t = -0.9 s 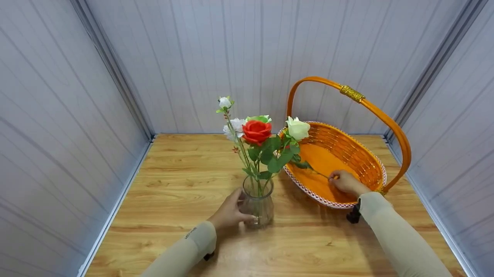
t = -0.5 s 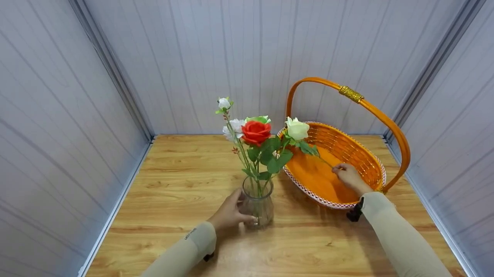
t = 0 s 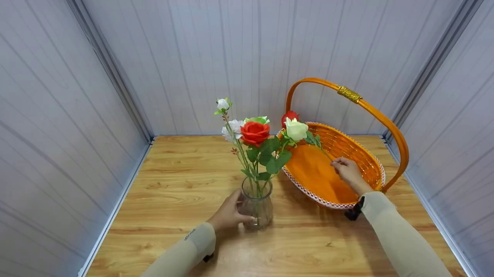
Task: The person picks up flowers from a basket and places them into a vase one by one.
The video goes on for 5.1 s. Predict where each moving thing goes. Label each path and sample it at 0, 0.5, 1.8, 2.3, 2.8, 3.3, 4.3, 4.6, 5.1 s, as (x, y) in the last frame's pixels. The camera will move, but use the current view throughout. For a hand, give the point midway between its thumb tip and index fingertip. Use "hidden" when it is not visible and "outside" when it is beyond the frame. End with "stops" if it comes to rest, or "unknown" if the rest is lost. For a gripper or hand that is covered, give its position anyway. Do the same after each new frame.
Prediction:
red rose with leafy stem: (310, 138) (310, 134) (310, 108) (308, 104) (303, 104) (306, 105) (291, 117) (281, 122) (278, 133)
right hand: (329, 162) (325, 157) (320, 143) (316, 142) (307, 147) (295, 153) (270, 164) (267, 166) (264, 172)

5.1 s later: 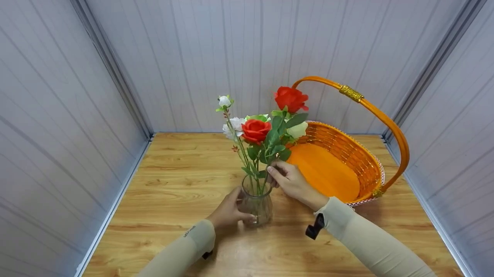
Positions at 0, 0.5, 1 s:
red rose with leafy stem: (279, 131) (281, 140) (284, 156)
right hand: (264, 170) (264, 177) (272, 183)

